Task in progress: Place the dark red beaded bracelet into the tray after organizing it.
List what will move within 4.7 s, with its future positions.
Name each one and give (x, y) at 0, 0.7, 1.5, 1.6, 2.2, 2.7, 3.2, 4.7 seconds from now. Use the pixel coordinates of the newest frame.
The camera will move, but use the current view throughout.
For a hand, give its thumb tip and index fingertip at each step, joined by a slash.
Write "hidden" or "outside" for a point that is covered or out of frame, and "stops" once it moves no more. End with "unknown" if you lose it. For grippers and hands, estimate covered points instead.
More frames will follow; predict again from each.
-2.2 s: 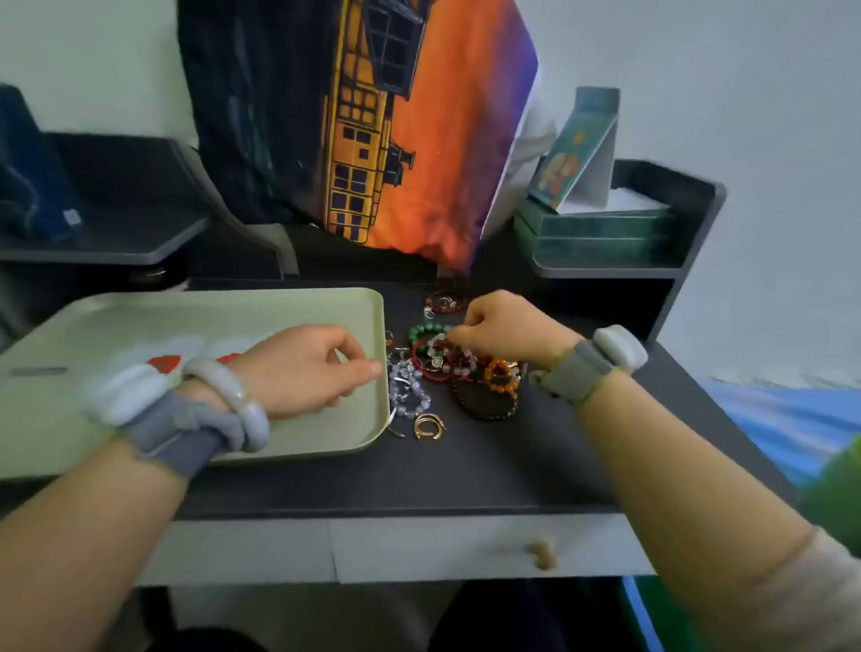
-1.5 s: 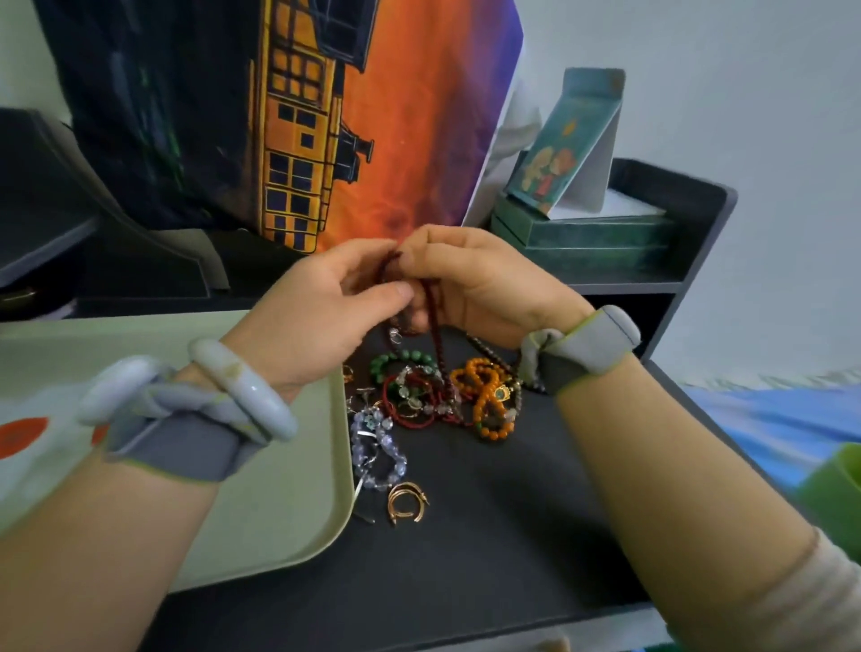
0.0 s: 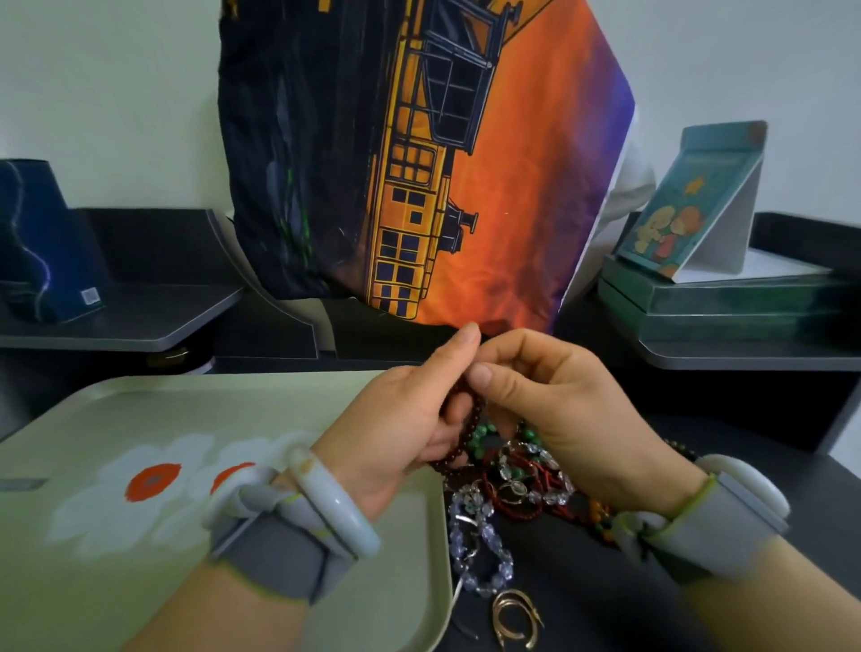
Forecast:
dark red beaded bracelet: (465, 428) (436, 354) (468, 376) (472, 380) (471, 386) (485, 388) (478, 378) (390, 399)
left hand: (486, 327)/(461, 417) (428, 394)/(463, 311) (489, 414)/(506, 392) (495, 421)/(514, 393) (476, 395)/(466, 356) (483, 391)/(487, 374) (468, 374)/(465, 354) (382, 405)/(376, 388)
right hand: (469, 373)/(460, 374) (453, 414)/(451, 409) (468, 385)/(460, 345) (469, 392)/(453, 345) (465, 399)/(451, 366) (473, 390)/(484, 389) (476, 382)/(475, 363) (419, 380)/(414, 370)

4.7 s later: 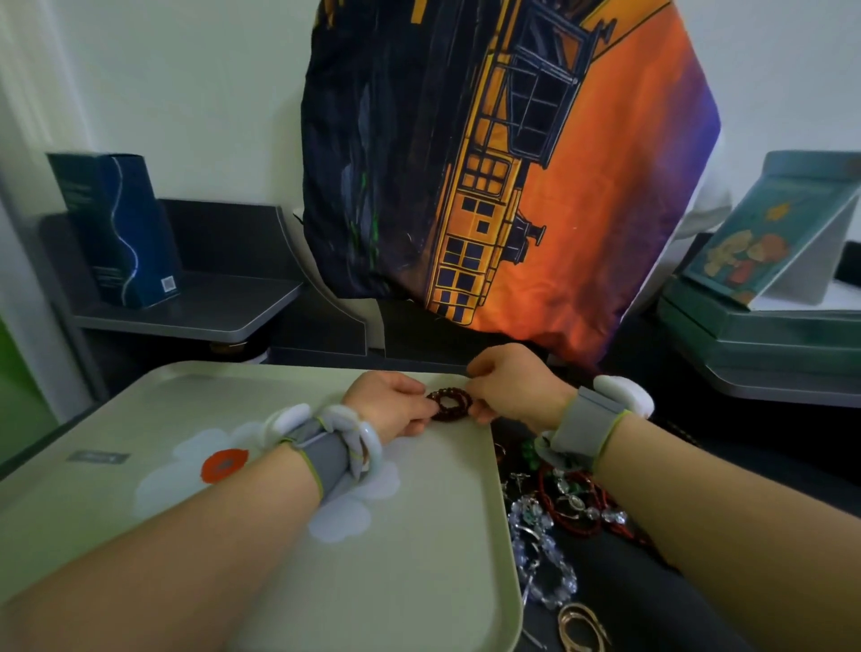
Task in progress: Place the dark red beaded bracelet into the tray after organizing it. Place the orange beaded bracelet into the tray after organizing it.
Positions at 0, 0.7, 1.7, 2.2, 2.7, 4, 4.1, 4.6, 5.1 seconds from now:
orange beaded bracelet: (688, 540) (688, 540) (688, 540) (688, 540) (700, 536) (737, 485) (736, 478) (676, 447) (638, 451)
left hand: (437, 408)/(430, 390) (454, 432)/(434, 406) (419, 540)/(408, 498) (597, 421)/(581, 400) (576, 430)/(576, 429) (621, 432)/(641, 392) (623, 424)/(634, 415) (556, 337)/(595, 343) (573, 369)/(590, 352)
right hand: (473, 386)/(466, 374) (605, 408)/(591, 399) (603, 416)/(592, 411) (684, 418)/(651, 409) (634, 469)/(631, 454) (664, 382)/(616, 353) (677, 387)/(627, 353) (624, 399)/(587, 376) (593, 430)/(582, 432)

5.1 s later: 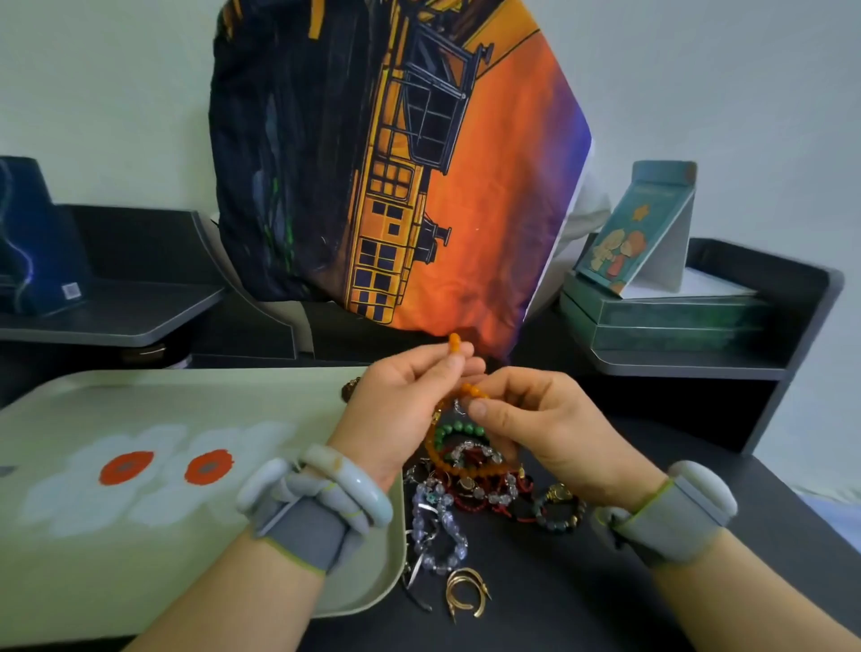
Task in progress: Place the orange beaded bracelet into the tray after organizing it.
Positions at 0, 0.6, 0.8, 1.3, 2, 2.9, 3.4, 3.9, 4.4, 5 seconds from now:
orange beaded bracelet: (464, 410) (473, 437) (474, 423) (444, 371) (476, 385) (465, 399) (484, 398) (471, 393) (416, 391) (351, 428)
left hand: (460, 354)/(477, 339) (493, 358)/(481, 416) (473, 349)/(469, 389) (444, 368)/(464, 316) (494, 410)/(496, 402) (470, 401)/(463, 355) (486, 411)/(494, 389) (465, 387)/(463, 376) (413, 391)/(410, 380) (339, 422)/(335, 426)
right hand: (470, 407)/(464, 411) (497, 384)/(484, 382) (482, 379)/(470, 384) (459, 410)/(456, 403) (485, 386)/(486, 379) (469, 425)/(447, 393) (482, 395)/(485, 391) (481, 390)/(469, 385) (424, 375)/(412, 388) (354, 413)/(367, 421)

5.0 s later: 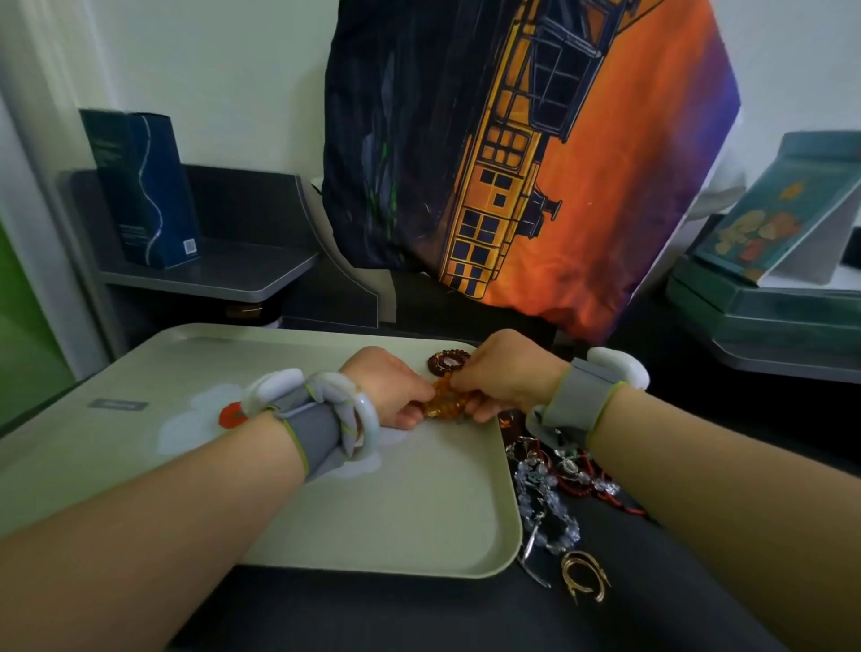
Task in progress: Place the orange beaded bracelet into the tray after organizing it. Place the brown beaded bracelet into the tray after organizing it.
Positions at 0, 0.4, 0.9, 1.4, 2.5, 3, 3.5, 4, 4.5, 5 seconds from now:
orange beaded bracelet: (445, 399) (457, 395) (463, 386) hidden (511, 385) stops
brown beaded bracelet: (699, 503) (699, 503) (699, 503) (699, 503) (716, 414) (744, 403) (639, 364) (693, 393) (668, 370) (646, 342)
left hand: (435, 392)/(430, 396) (460, 411)/(441, 378) (460, 403)/(451, 368) (548, 374)/(525, 331) (636, 376)/(654, 323) (675, 357)/(688, 367) (587, 302)/(615, 299) (620, 340)/(639, 399) (611, 293)/(614, 336) (592, 389)/(629, 304)
right hand: (449, 384)/(458, 394) (479, 377)/(467, 371) (505, 386)/(485, 384) (616, 381)/(611, 385) (666, 355)/(656, 333) (689, 333)/(673, 319) (603, 380)/(594, 369) (623, 384)/(632, 388) (627, 363)/(611, 360) (609, 380)/(605, 372)

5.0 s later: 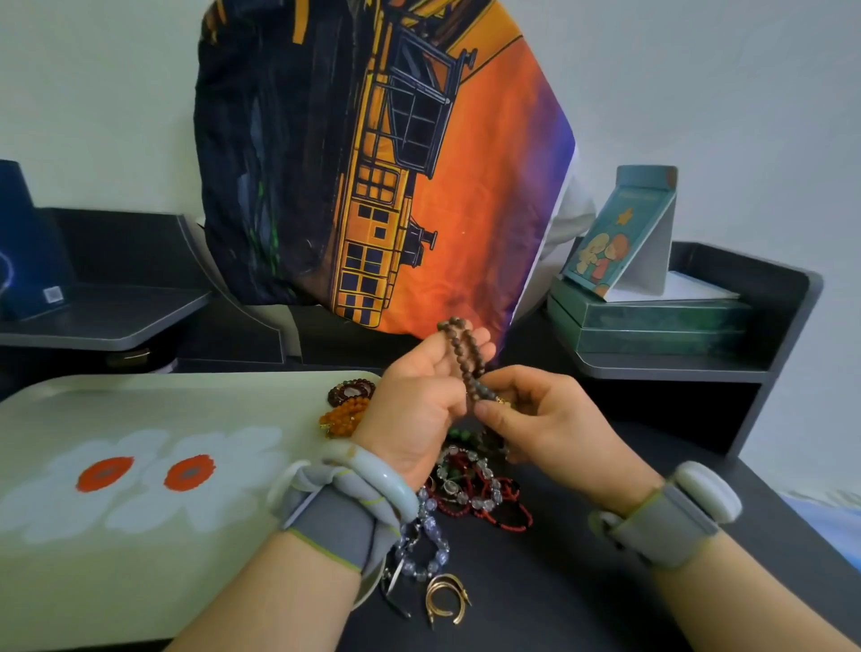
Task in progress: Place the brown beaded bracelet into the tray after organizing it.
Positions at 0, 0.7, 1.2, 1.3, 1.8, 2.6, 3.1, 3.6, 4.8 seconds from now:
brown beaded bracelet: (467, 366) (501, 416) (465, 383) (464, 378) (460, 361) (477, 381) (496, 398) (495, 403) (483, 404)
left hand: (455, 410)/(482, 327) (489, 440)/(521, 423) (462, 343)/(481, 339) (458, 354)/(479, 321) (451, 415)/(479, 332) (491, 418)/(513, 379) (493, 437)/(515, 400) (486, 416)/(504, 394) (486, 414)/(501, 389)
right hand: (471, 401)/(466, 393) (498, 377)/(488, 354) (495, 369)/(477, 371) (488, 380)/(471, 377) (473, 402)/(471, 401) (480, 391)/(479, 393) (508, 368)/(505, 367) (498, 362)/(502, 376) (480, 404)/(468, 374)

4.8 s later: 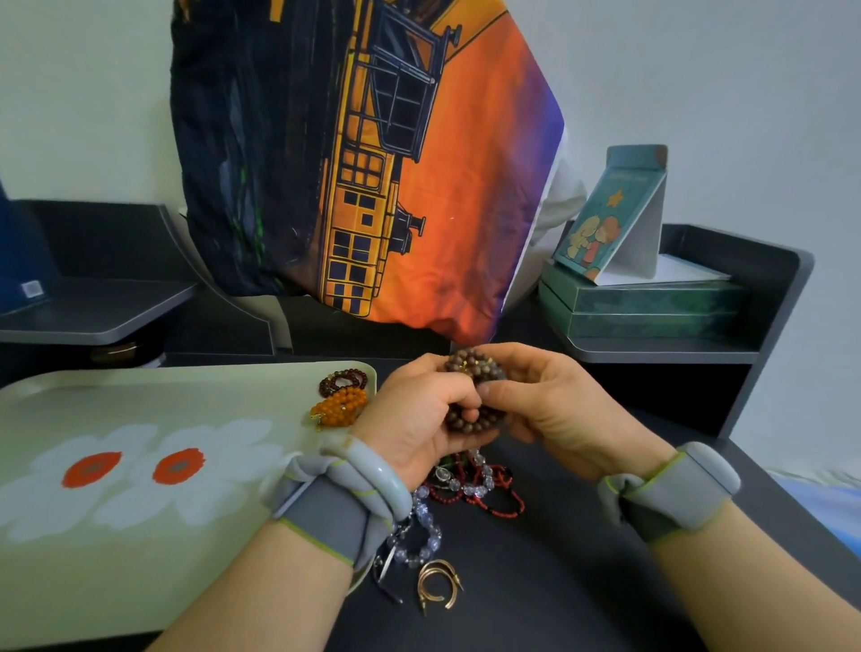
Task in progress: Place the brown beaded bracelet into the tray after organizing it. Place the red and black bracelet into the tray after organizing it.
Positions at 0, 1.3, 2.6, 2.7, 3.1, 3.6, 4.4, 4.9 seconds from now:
brown beaded bracelet: (474, 390) (308, 456) hidden hidden hidden (318, 440) (318, 440) hidden
red and black bracelet: (500, 496) (500, 496) (500, 496) (500, 496) (500, 496) (500, 496) (495, 468) (483, 456)
clear crystal bead bracelet: (464, 475) (464, 475) (464, 475) (464, 475) (467, 461) (503, 416) (514, 431) (523, 443)
left hand: (477, 401)/(492, 375) (315, 448)/(312, 433) (438, 412)/(435, 390) (437, 413)/(442, 395) (428, 417)/(432, 399) (439, 435)/(453, 412) (462, 428)/(476, 397) (459, 367)/(471, 377)
right hand: (471, 391)/(458, 360) (325, 445)/(332, 447) (464, 432)/(479, 434) (455, 457)/(481, 457) (469, 435)/(483, 446) (495, 380)/(504, 398) (467, 417)/(469, 423) (468, 377)/(463, 384)

